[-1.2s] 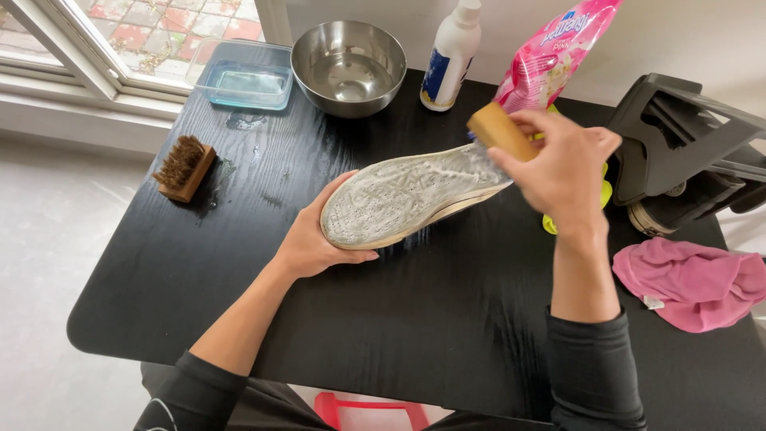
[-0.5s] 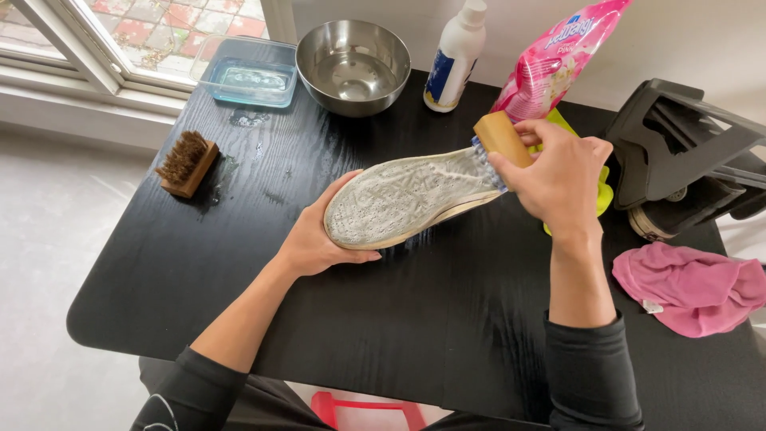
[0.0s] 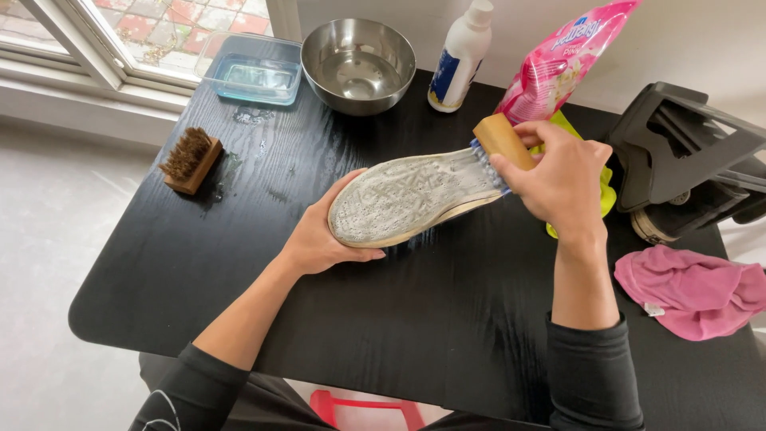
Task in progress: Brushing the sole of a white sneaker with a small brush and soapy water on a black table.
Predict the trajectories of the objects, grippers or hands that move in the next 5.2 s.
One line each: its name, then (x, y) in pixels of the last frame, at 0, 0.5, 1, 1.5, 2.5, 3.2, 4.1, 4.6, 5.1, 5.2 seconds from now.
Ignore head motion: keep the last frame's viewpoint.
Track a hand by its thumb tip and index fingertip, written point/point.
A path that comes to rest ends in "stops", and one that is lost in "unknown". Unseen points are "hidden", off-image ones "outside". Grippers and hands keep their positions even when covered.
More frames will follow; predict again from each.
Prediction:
wooden brush with blue and white bristles: (502, 146) (463, 163) (461, 158) (493, 152) (500, 152) (474, 154) (529, 144) (527, 146) (503, 145) (495, 152)
right hand: (487, 158)/(511, 131) (449, 183)/(466, 144) (447, 181)/(467, 143) (489, 161)/(503, 134) (505, 164)/(511, 129) (471, 170)/(476, 131) (519, 152)/(539, 122) (517, 151)/(530, 126) (494, 161)/(508, 126) (489, 165)/(496, 131)

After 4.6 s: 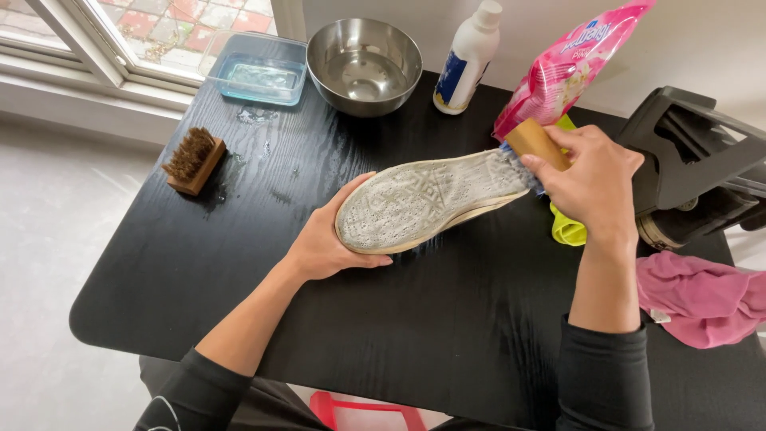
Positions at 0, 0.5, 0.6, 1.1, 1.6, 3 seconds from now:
wooden brush with blue and white bristles: (535, 150) (510, 148) (502, 156) (505, 163) (483, 172) (532, 151)
right hand: (525, 155)/(538, 130) (501, 165)/(515, 129) (496, 169)/(504, 134) (501, 177)/(504, 142) (480, 191)/(477, 154) (517, 153)/(540, 139)

